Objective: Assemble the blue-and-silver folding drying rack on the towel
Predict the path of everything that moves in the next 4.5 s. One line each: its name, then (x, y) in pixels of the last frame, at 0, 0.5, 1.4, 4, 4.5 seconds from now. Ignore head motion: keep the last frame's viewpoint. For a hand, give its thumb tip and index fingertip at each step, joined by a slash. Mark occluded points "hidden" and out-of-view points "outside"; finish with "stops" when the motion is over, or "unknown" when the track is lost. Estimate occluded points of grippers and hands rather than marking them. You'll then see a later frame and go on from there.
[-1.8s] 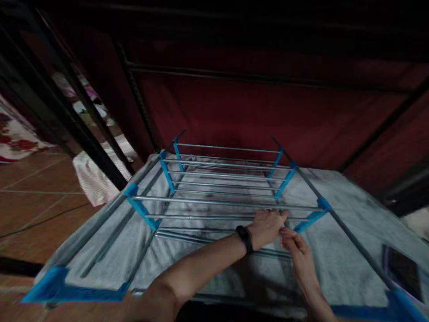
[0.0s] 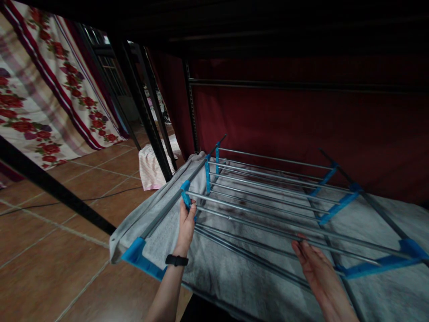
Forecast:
left hand: (194, 205)/(192, 200) (196, 206)/(188, 196) (190, 205)/(191, 198) (217, 251)/(223, 238) (221, 257)/(234, 247)
right hand: (305, 246)/(306, 247) (305, 244)/(305, 246) (305, 245)/(305, 246) (320, 284)/(314, 271) (301, 291)/(293, 279)

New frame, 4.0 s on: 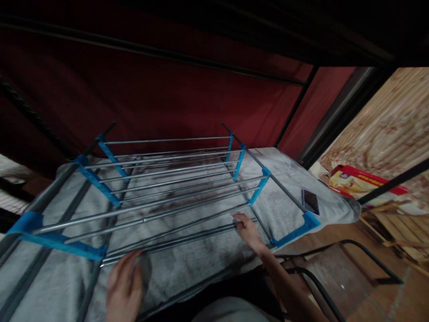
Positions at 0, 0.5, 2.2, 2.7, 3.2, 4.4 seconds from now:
left hand: (147, 267)/(150, 249) (158, 267)/(171, 246) (107, 262)/(109, 257) (107, 257)/(109, 257) (107, 259)/(109, 256) (110, 262)/(93, 258)
right hand: (240, 223)/(236, 217) (233, 236)/(227, 233) (208, 226)/(203, 225) stops

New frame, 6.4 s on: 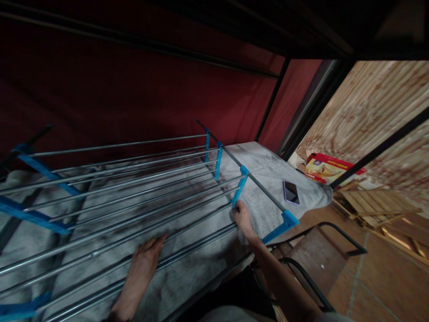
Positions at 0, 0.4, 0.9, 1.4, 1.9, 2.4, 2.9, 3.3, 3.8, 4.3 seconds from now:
blue-and-silver rack frame: (166, 197) (167, 196) (164, 197) (164, 197) (167, 204) (165, 204) (165, 205) (164, 206) stops
silver rod: hidden hidden hidden (184, 315) (188, 314) (187, 313) (187, 313) (187, 313) (189, 309) (192, 308)
left hand: (159, 246)/(167, 236) (161, 247)/(168, 237) (166, 243)/(170, 235) outside outside outside outside outside outside outside
right hand: (236, 212)/(232, 204) (238, 211)/(232, 204) (232, 251)/(225, 237) (216, 295)/(203, 293) (220, 294)/(206, 295) (221, 292)/(207, 295) (222, 290)/(206, 297) (220, 293)/(206, 295) (251, 288)/(242, 275) (267, 246)/(260, 227)

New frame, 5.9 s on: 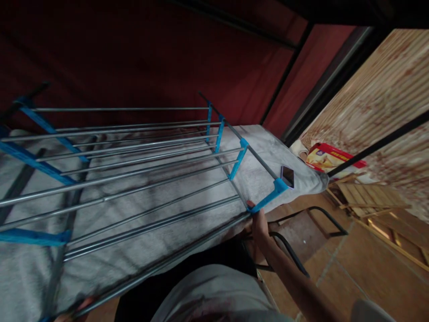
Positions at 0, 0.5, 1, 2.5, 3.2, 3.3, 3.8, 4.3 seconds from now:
blue-and-silver rack frame: hidden (167, 170) (154, 167) (168, 165) (166, 165) (166, 165) (166, 166) (159, 170)

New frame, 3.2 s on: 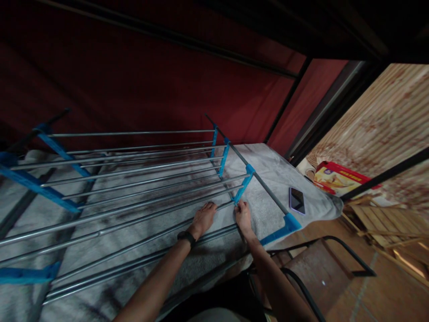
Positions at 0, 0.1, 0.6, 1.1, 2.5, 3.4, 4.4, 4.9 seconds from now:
blue-and-silver rack frame: (171, 188) (171, 188) (171, 189) (163, 193) (166, 194) (165, 196) (166, 195) (163, 192)
thin silver rod: (169, 231) (169, 231) (169, 226) (172, 226) (181, 225) (182, 225) (182, 225) (175, 227)
left hand: (214, 212)/(217, 213) (214, 212)/(217, 213) (215, 211)/(218, 212) (207, 220)/(209, 213) (53, 289)/(55, 287) (61, 277)/(62, 280) (59, 285)/(62, 281) (57, 283)/(61, 283)
right hand: (238, 209)/(235, 205) (238, 209)/(235, 205) (238, 210)/(235, 205) (228, 215)/(226, 208) (195, 224)/(188, 223) stops

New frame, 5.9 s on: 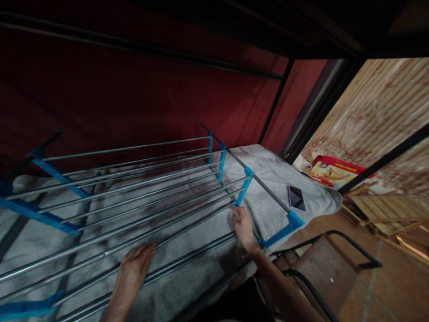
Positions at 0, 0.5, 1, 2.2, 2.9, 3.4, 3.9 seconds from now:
thin silver rod: (171, 237) (171, 240) (171, 240) (168, 240) (166, 242) stops

